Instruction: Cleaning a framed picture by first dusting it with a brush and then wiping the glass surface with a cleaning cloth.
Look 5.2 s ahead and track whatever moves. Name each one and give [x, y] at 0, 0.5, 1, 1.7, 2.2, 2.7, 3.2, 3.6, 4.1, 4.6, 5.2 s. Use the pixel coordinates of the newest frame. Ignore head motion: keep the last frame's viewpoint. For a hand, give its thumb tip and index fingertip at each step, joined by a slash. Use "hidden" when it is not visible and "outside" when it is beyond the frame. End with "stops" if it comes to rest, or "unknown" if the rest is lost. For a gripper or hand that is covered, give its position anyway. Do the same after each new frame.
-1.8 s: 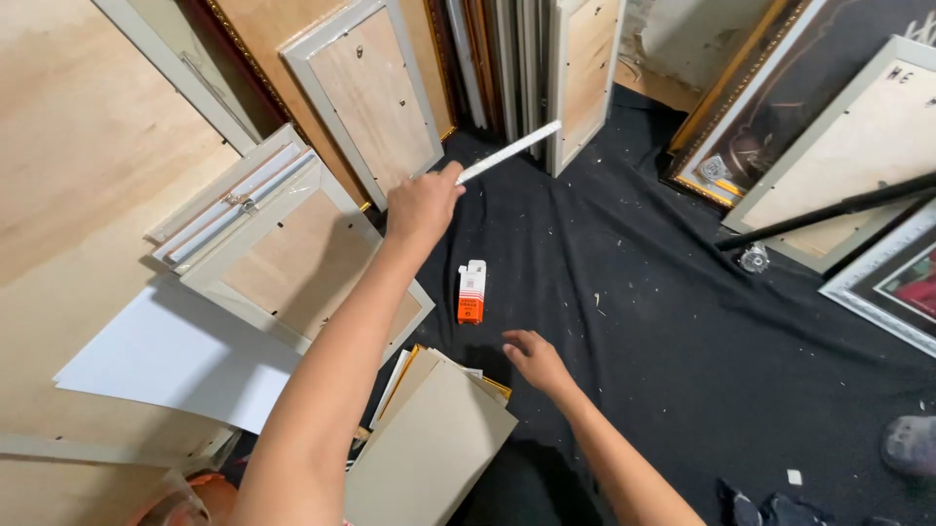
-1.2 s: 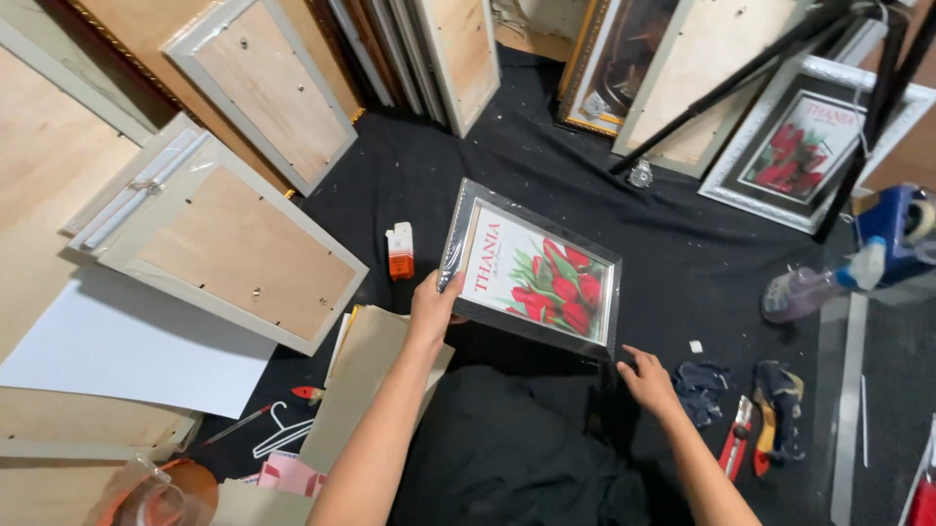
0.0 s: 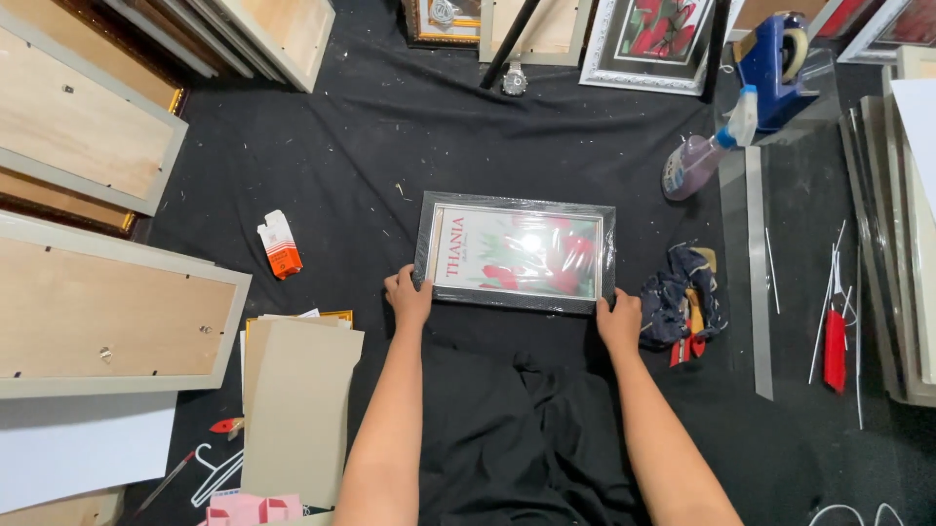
dark blue cleaning cloth: [661, 310] [661, 310] [661, 310] [661, 310] [658, 281] [582, 279] [531, 276] [656, 270] [650, 286] stops
dark blue cleaning cloth: [699, 286] [699, 286] [699, 286] [699, 286] [699, 286] [699, 286] [699, 286] [699, 286] [699, 286] [682, 264] hidden
wooden brush with red-tipped handle: [696, 310] [696, 310] [696, 310] [696, 310] [696, 310] [696, 310] [696, 310] [696, 310] [696, 310] [690, 296] [684, 279]
left hand: [428, 280]/[413, 267] [460, 309]/[421, 270] [460, 315]/[417, 271] [464, 312]/[422, 275] [463, 309]/[419, 275] [466, 310]/[419, 271] [462, 309]/[418, 271] [461, 309]/[418, 267] [460, 309]/[417, 268] stops
right hand: [601, 298]/[616, 289] [601, 303]/[625, 291] [605, 300]/[624, 294] [616, 294]/[630, 278] [675, 294]/[678, 282] [591, 277]/[608, 258] [539, 281]/[543, 258] [661, 275]/[664, 264] [717, 201]/[713, 199] [689, 283]/[704, 273] [676, 316]/[696, 310]

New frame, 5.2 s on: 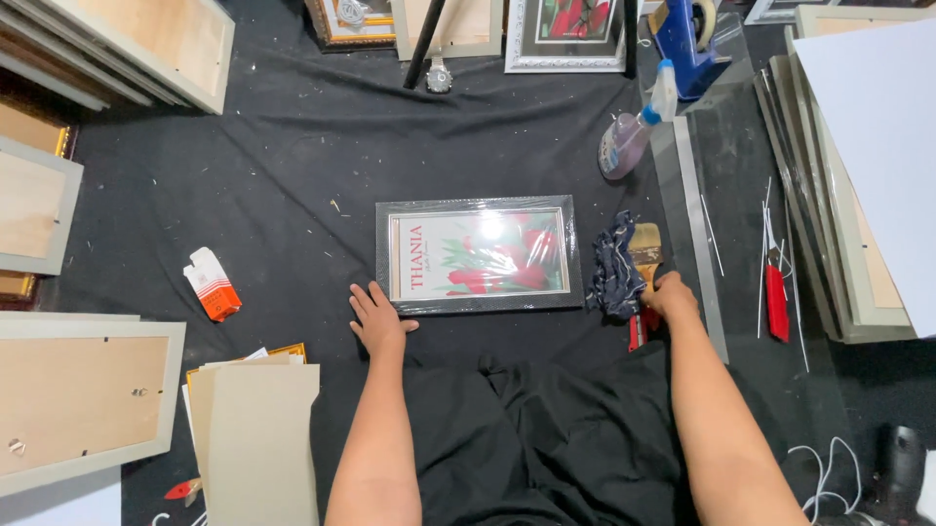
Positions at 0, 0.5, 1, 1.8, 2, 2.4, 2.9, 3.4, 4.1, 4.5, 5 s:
wooden brush with red-tipped handle: [646, 259] [676, 239] [491, 287] [409, 269] [338, 240] [427, 243] [543, 208] [275, 217] [297, 298] [512, 287] [354, 253]
right hand: [643, 296]/[661, 287] [702, 260]/[723, 243] [532, 280]/[544, 278] [455, 247]/[458, 245] [386, 233]/[392, 227] [494, 192]/[499, 193] [602, 177]/[609, 181] [361, 193]/[362, 195] [377, 274]/[382, 271] [590, 259]/[595, 263] [414, 241]/[417, 237]

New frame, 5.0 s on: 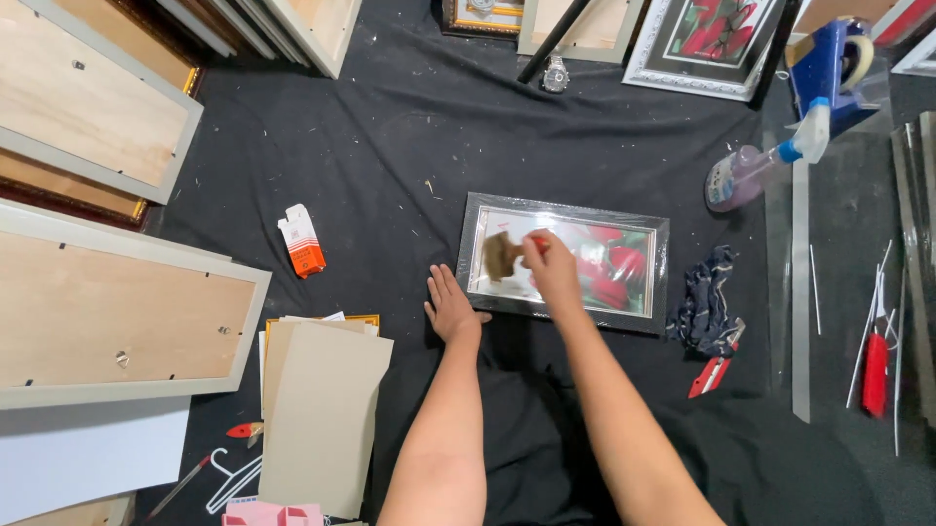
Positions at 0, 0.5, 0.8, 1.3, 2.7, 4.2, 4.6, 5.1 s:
wooden brush with red-tipped handle: [510, 253] [527, 242] [560, 218] [580, 231] [598, 280] [482, 222] [688, 238] [562, 272]
right hand: [523, 242]/[524, 238] [525, 227]/[529, 226] [583, 202]/[585, 201] [610, 210]/[608, 214] [602, 292]/[601, 284] [508, 204]/[505, 205] [685, 233]/[694, 231] [587, 263]/[587, 261]

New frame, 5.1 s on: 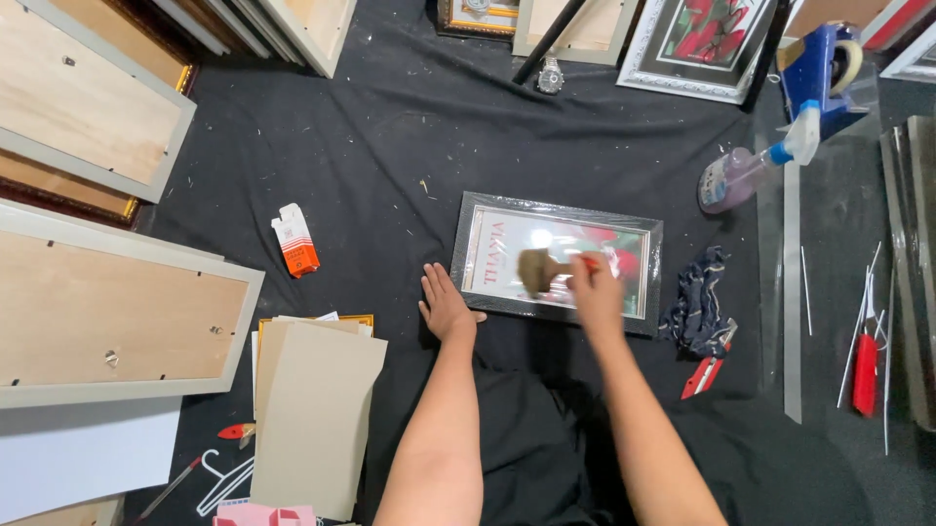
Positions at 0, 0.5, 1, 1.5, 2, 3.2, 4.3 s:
wooden brush with red-tipped handle: [548, 269] [474, 287] [703, 279] [719, 288] stops
spray bottle with blue collar: [747, 171] [747, 171] [747, 171] [747, 171] [747, 171] [630, 370] [588, 349]
right hand: [573, 261]/[574, 258] [484, 278]/[485, 275] [705, 292]/[708, 281] [687, 336]/[699, 309] [744, 234]/[752, 227] [611, 309]/[618, 337] [558, 292]/[571, 296]

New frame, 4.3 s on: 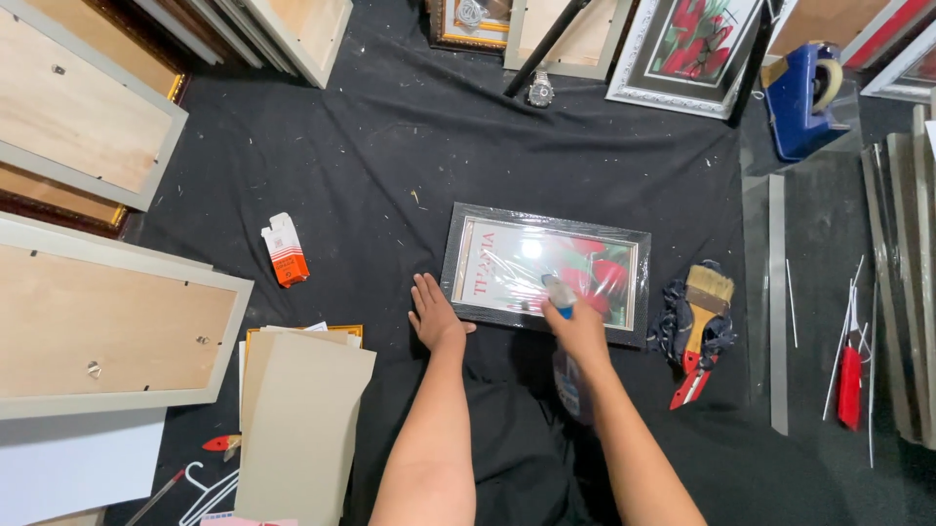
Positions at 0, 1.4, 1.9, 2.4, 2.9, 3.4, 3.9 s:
dark blue cleaning cloth: [673, 321] [673, 321] [673, 321] [673, 321] [684, 327] [749, 325] [755, 359]
wooden brush with red-tipped handle: [703, 307] [703, 307] [703, 307] [725, 308] [728, 317] stops
spray bottle with blue collar: [570, 362] [724, 209] stops
left hand: [472, 329]/[425, 275] [470, 331]/[424, 275] [469, 329]/[424, 273] [476, 331]/[424, 278] [473, 335]/[422, 277] [470, 332]/[421, 275] [601, 363]/[586, 322]
right hand: [540, 305]/[554, 309] [730, 214]/[792, 184] [713, 347]/[714, 345] [735, 348]/[752, 334] [690, 338]/[711, 332] [790, 319]/[798, 316] [752, 361]/[777, 359]

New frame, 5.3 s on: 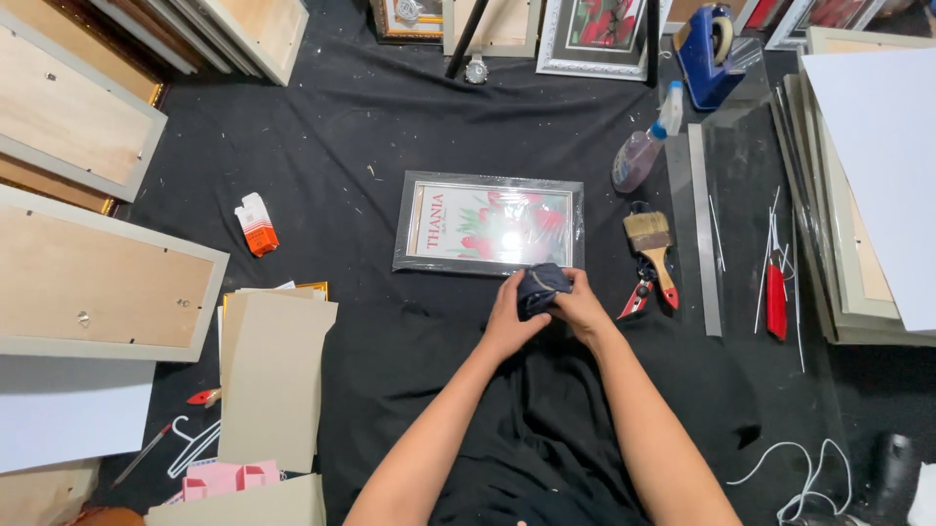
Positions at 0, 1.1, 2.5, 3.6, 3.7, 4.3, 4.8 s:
dark blue cleaning cloth: [543, 289] [561, 248] [497, 253] [426, 251] [419, 247] [413, 242] [547, 243]
left hand: [547, 318]/[522, 271] [436, 267]/[418, 230] [427, 271]/[391, 227] [415, 267]/[396, 227] [407, 265]/[395, 227] [405, 264]/[396, 226] [428, 268]/[398, 227]
right hand: [544, 292]/[560, 270] [550, 244]/[568, 236] [487, 271]/[476, 250] [426, 260]/[417, 228] [416, 254]/[410, 221] [407, 242]/[393, 218] [538, 253]/[539, 222]

